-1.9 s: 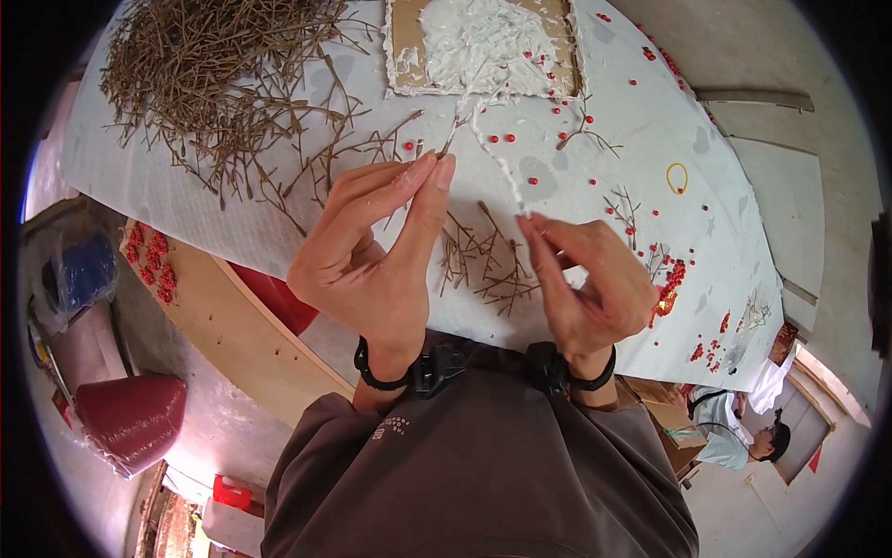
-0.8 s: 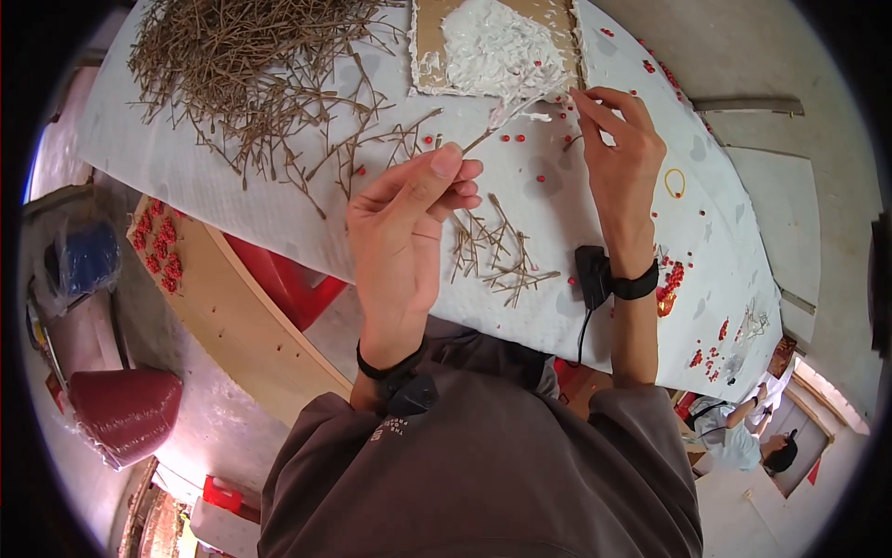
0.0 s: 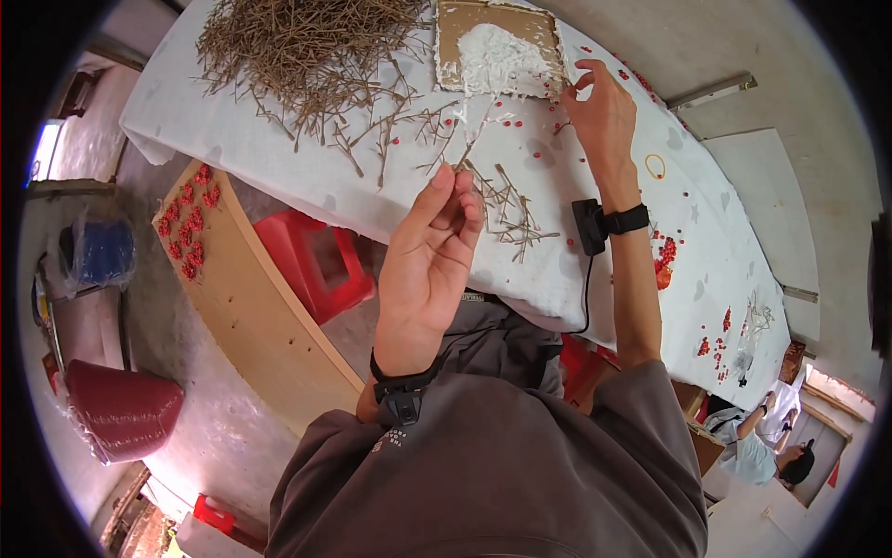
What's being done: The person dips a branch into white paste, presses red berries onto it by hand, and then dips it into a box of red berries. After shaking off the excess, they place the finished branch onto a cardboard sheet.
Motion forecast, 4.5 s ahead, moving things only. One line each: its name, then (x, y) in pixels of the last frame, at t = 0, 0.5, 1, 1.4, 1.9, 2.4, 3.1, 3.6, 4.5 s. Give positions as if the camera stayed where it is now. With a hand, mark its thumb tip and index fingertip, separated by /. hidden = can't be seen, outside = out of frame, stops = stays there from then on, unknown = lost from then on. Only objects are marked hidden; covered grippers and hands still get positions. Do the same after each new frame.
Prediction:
paste-coated berry branch: (471, 133) (453, 131) (472, 139) (600, 246) (676, 431) (658, 479) (663, 471) (656, 453) (642, 427)
left hand: (430, 180)/(448, 174) (417, 182)/(432, 172) (431, 188)/(445, 178) (550, 278)/(549, 263) (639, 429)/(647, 422) (637, 467)/(645, 466) (646, 465)/(651, 459) (641, 455)/(641, 449) (634, 426)/(632, 420)
right hand: (575, 88)/(580, 68) (576, 100)/(572, 86) (596, 106)/(594, 86) (685, 317)/(705, 306) (621, 467)/(634, 456) (655, 472)/(653, 453) (631, 469)/(632, 457) (589, 471)/(583, 479) (616, 472)/(629, 465)

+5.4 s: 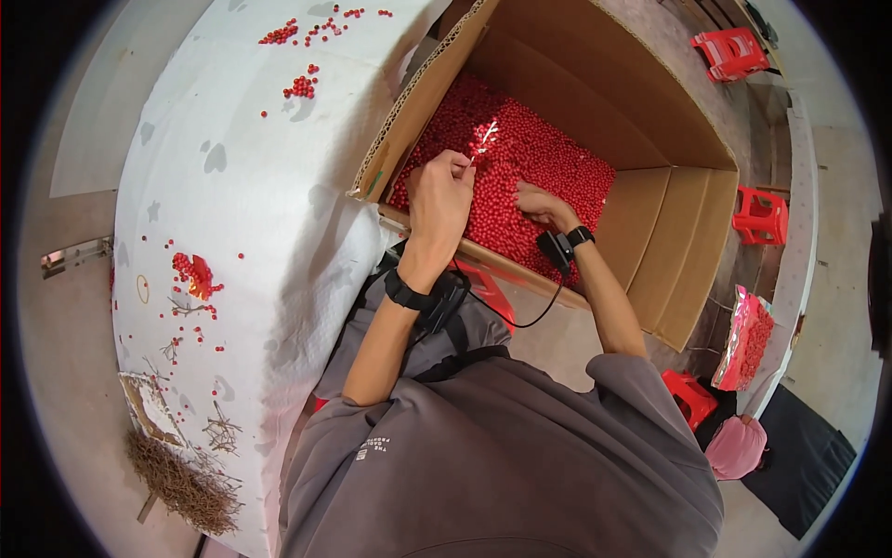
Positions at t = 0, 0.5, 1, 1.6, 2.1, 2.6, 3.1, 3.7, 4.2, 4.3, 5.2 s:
paste-coated berry branch: (484, 141) (494, 156) (501, 149) (486, 151) (486, 140) (491, 150) (499, 148) (489, 152) (500, 151) (501, 151) (505, 144)
small white bowl: (553, 156) (545, 135) (547, 136) (550, 138) (524, 180) (551, 120) (523, 188) (546, 137) (526, 187) (522, 189) (573, 166)
right hand: (529, 202)/(517, 189) (575, 140)/(580, 113) (537, 173)/(531, 152) (579, 149)/(581, 108) (534, 175)/(527, 156) (572, 127)/(577, 93) (534, 184)/(530, 164) (566, 149)/(576, 109) (534, 187)/(529, 164) (530, 191)/(524, 170) (588, 167)/(600, 147)

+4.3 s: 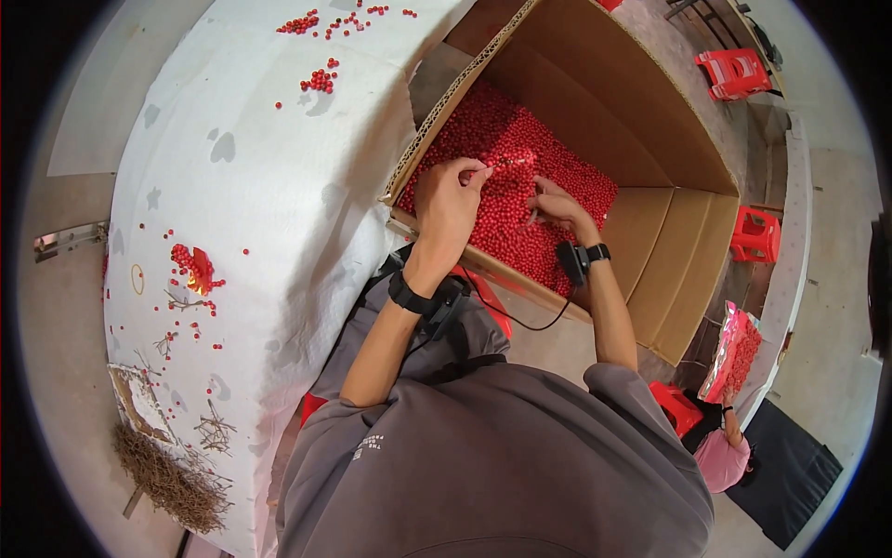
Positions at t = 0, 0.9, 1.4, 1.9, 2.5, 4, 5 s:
paste-coated berry branch: (514, 162) (519, 155) (511, 160) (512, 160) (507, 164) (509, 173) (516, 182)
small white bowl: (530, 199) (581, 180) (523, 209) (570, 161) (534, 196) (523, 212) (529, 210)
right hand: (533, 201)/(528, 180) (592, 180)/(605, 162) (536, 206)/(529, 181) (595, 158)/(606, 135) (538, 180)/(534, 170) (530, 204)/(525, 186) (527, 203)/(532, 186)

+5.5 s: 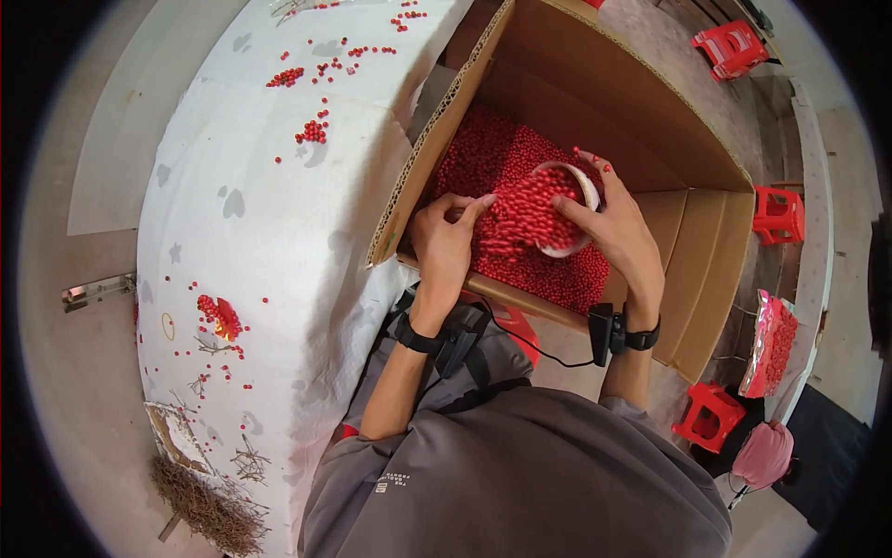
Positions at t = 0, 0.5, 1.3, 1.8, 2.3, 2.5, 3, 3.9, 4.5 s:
paste-coated berry branch: (516, 199) (509, 191) (512, 200) (514, 201) (512, 197) (509, 194) (510, 194) (521, 185) (536, 170)
small white bowl: (562, 209) (558, 205) (576, 168) (551, 224) (567, 174) (584, 163) (550, 219) (544, 206) (544, 200)
left hand: (485, 201)/(476, 204) (481, 201)/(476, 193) (477, 205)/(476, 199) (477, 201)/(475, 201) (478, 196)/(471, 201) (475, 196)/(468, 201) (482, 196)/(475, 201) (488, 195)/(487, 195) (489, 203)/(495, 203)
right hand: (565, 204)/(583, 160) (559, 199)/(563, 185) (583, 162)/(602, 141) (554, 213)/(542, 195) (570, 162)/(586, 138) (585, 158)/(606, 136) (568, 209)/(563, 198) (559, 202)/(551, 182) (583, 221)/(581, 215)

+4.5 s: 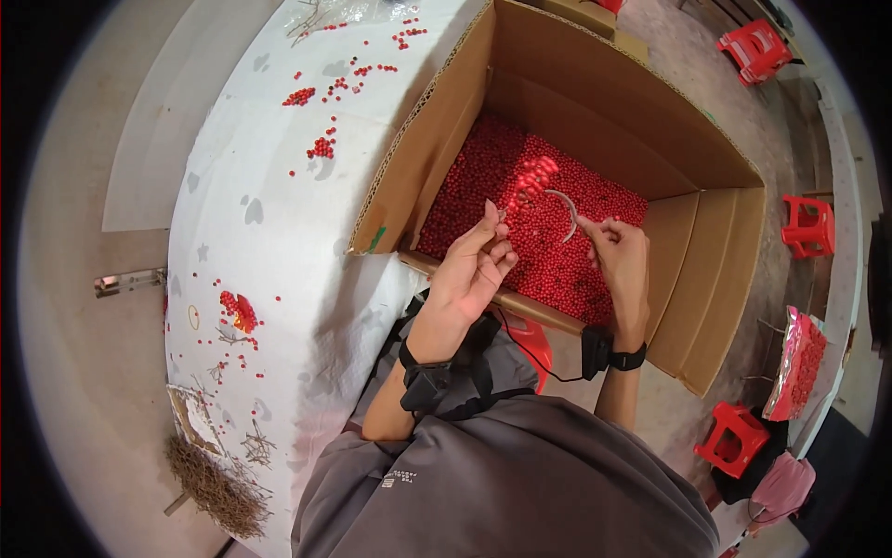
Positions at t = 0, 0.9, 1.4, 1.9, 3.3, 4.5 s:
paste-coated berry branch: (531, 180) (523, 179) (516, 177) (498, 170) (384, 306) (303, 520)
left hand: (483, 214)/(491, 213) (490, 222)/(508, 232) (496, 226)/(510, 228) unknown
right hand: (589, 231)/(589, 225) (521, 231)/(525, 219) (518, 232)/(522, 217) (520, 225)/(519, 208) (560, 218)/(559, 222) (526, 138)/(543, 125)

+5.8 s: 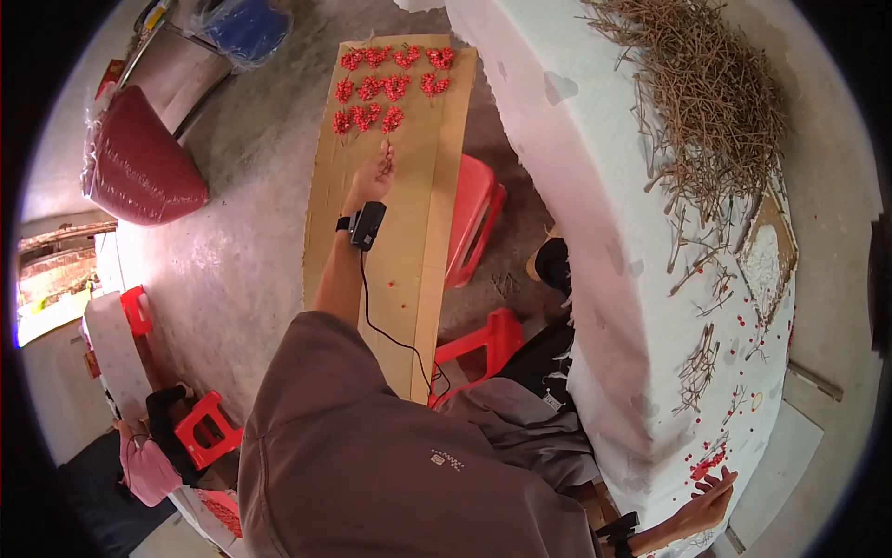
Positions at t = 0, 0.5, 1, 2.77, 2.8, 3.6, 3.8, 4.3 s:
bare brown forked twig: hidden hidden hidden hidden hidden (792, 393) (775, 440) (728, 463)
left hand: (382, 149)/(387, 142) (380, 146)/(384, 138) (403, 145)/(389, 151) (728, 85)/(722, 69) (728, 86)/(722, 70) (790, 384)/(796, 375) (761, 437)/(768, 433) (719, 451)/(720, 448)
right hand: (735, 475)/(727, 466) (735, 473)/(725, 465) (731, 465)/(720, 458) (703, 468)/(698, 470) (703, 467)/(698, 470) (713, 486)/(710, 477) (711, 496)/(710, 493) (699, 491)/(697, 487)

